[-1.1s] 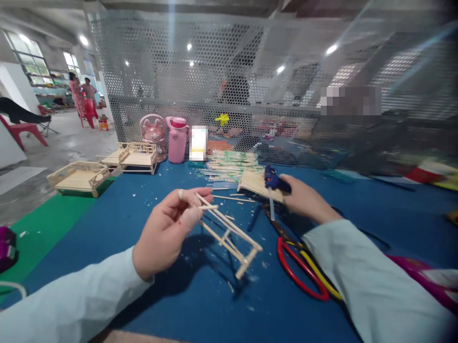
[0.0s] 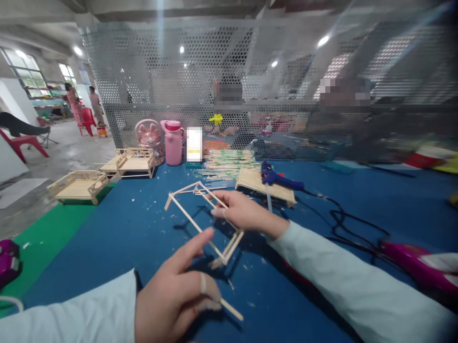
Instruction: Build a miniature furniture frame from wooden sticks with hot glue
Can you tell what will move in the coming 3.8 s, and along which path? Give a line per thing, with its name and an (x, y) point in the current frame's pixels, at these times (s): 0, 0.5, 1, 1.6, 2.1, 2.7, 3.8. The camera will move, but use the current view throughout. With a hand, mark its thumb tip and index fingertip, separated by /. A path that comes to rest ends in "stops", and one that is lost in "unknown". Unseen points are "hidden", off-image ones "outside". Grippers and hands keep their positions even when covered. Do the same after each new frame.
wooden stick frame: (205, 221) (203, 222) (203, 222) (203, 222) (202, 222) (201, 206) (213, 208)
blue hot glue gun: (278, 178) (269, 176) (271, 178) (277, 173) (306, 159) (277, 211) (278, 210)
short wooden stick: (230, 309) (186, 228) (207, 238) (203, 251) (199, 262) (153, 211) (165, 220)
slatted wooden stick panel: (263, 186) (263, 186) (263, 186) (259, 182) (260, 179) (259, 175) (259, 175)
left hand: (208, 295)/(214, 302) (180, 220)/(183, 235) (199, 242)/(209, 228) (225, 293)/(207, 298) (206, 248)/(203, 263) (178, 201)/(162, 218) (188, 209)/(173, 224)
right hand: (213, 217)/(204, 210) (270, 179)/(262, 165) (283, 191)/(276, 177) (270, 177)/(275, 179) (286, 169)/(284, 171) (271, 228)/(262, 241) (275, 225)/(271, 245)

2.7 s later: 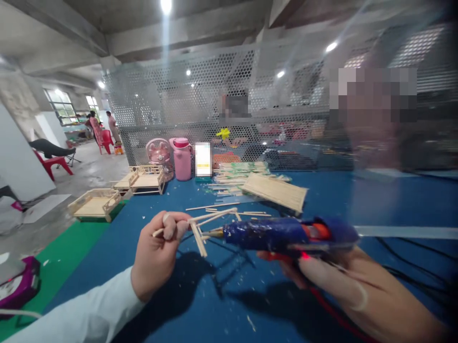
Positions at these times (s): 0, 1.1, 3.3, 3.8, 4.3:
wooden stick frame: (209, 227) (222, 229) (228, 233) (227, 233) (225, 230)
blue hot glue gun: (293, 236) (295, 233) (302, 244) (305, 248) (359, 204)
short wooden stick: (160, 232) (172, 241) (170, 241) (169, 240) (170, 237)
left hand: (185, 221)/(169, 240) (196, 230)/(181, 247) (190, 229)/(178, 248) stops
right hand: (290, 255)/(282, 271) (296, 251)/(295, 275) (295, 269)/(302, 279) (306, 277)/(312, 277) (332, 205)/(326, 224)

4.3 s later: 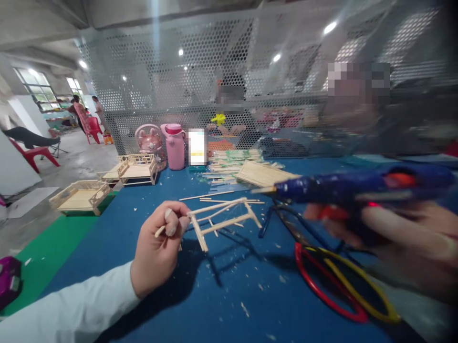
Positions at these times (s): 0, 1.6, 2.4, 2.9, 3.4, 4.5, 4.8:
wooden stick frame: (220, 220) hidden (218, 224) (220, 225) (230, 300) (242, 278) (238, 274)
blue hot glue gun: (365, 189) (287, 175) stops
short wooden stick: (162, 230) (179, 211) (226, 242) (216, 245) (185, 246) (215, 244) (228, 232)
left hand: (183, 217)/(169, 238) (193, 216)/(195, 202) (199, 230)/(199, 239) (203, 233)/(201, 238) (198, 213)/(199, 238) (221, 206)/(218, 201) (241, 208)/(237, 196)
right hand: (333, 191)/(322, 210) (189, 214)/(188, 229) (240, 250)/(243, 268) (227, 248)/(234, 273) (302, 179)/(272, 176) (260, 297)/(241, 282) (252, 305)/(237, 288)

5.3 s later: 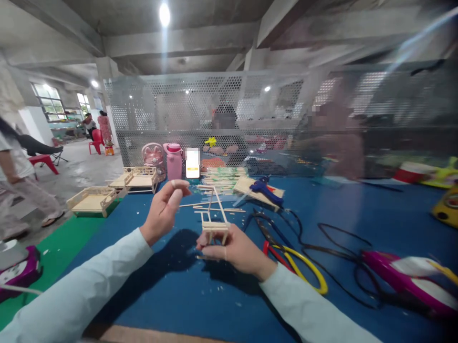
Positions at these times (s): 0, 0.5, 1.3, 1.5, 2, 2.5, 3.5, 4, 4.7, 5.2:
wooden stick frame: (213, 217) (203, 221) (201, 220) (202, 221) (203, 222) (203, 221) (200, 221) (200, 222) (212, 205) (198, 225)
short wooden stick: (215, 226) (206, 230) (206, 231) (205, 231) (205, 233) (204, 230) (204, 231) (205, 230) (202, 226) hidden
left hand: (181, 191)/(189, 188) (204, 249)/(198, 227) (203, 242)/(200, 222) (206, 244)/(204, 226) (205, 238)/(205, 231) (210, 247)/(205, 221) (208, 244)/(204, 227) (202, 243)/(200, 226) (171, 208)/(177, 205) (194, 238)/(200, 231)
right hand: (200, 254)/(203, 249) (194, 253)/(189, 243) (214, 243)/(207, 224) (215, 237)/(206, 225) (213, 233)/(205, 227) (215, 235)/(207, 215) (214, 233)/(207, 225) (216, 239)/(214, 211) (216, 232)/(213, 237) (238, 226)/(226, 224)

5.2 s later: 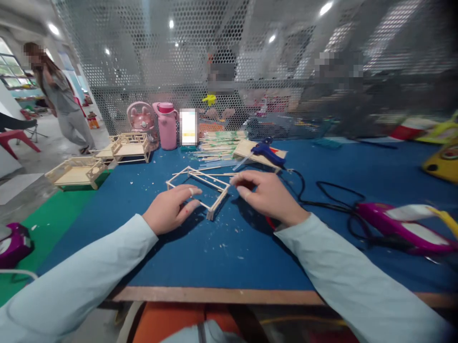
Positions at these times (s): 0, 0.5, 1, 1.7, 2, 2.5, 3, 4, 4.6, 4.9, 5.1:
wooden stick frame: (199, 190) (198, 190) (189, 189) (200, 176) (200, 177) (224, 200) (200, 188) (204, 203) (208, 199) (201, 197) (197, 194)
blue hot glue gun: (267, 152) (267, 152) (267, 152) (267, 152) (267, 152) (267, 152) (267, 152) (272, 150) (296, 165) stops
short wooden stick: hidden hidden hidden hidden hidden (211, 204) (208, 217) (207, 230) (209, 220) (205, 214) (202, 208)
slatted wooden stick panel: (256, 154) (256, 154) (256, 154) (256, 154) (256, 154) (256, 154) (256, 154) (257, 150) (279, 169) stops
left hand: (196, 202)/(202, 196) (228, 248)/(219, 246) (202, 200)/(203, 200) (200, 189)/(202, 183) (201, 190)/(204, 184) (203, 185)/(212, 189) (205, 203)/(212, 207) (195, 213)/(207, 218) (206, 198)/(214, 205) (200, 192)/(212, 197) (189, 182)/(200, 173)
right hand: (242, 188)/(230, 187) (231, 203)/(215, 190) (237, 188)/(227, 182) (211, 193)/(207, 185) (212, 191)/(208, 189) (244, 174)/(237, 158) (243, 203)/(219, 194) (278, 160)/(282, 155) (283, 170)/(285, 154) (210, 215)/(208, 217) (203, 213)/(199, 221)

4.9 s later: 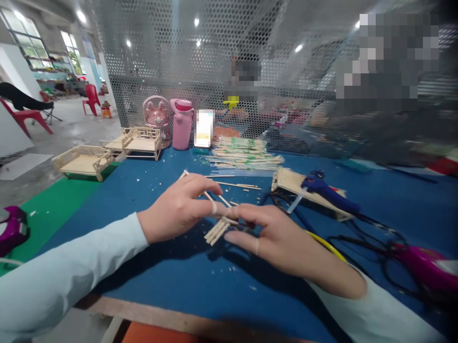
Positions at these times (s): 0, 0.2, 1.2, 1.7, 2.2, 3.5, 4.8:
wooden stick frame: (213, 210) (208, 204) (210, 203) (210, 203) (208, 203) (203, 200) (203, 207)
short wooden stick: (216, 231) (212, 221) (215, 223) (214, 223) (214, 225) hidden hidden
left hand: (214, 205)/(226, 212) (203, 192)/(217, 184) (220, 232)/(223, 221) (220, 237)/(219, 217) (219, 235)/(220, 223) (183, 187)/(180, 178) (184, 189)/(181, 183)
right hand: (221, 233)/(218, 233) (213, 228)/(207, 236) (224, 227)/(219, 221) (225, 225)/(220, 218) (226, 228)/(224, 221) (232, 205)/(227, 204) (305, 233)/(302, 234)

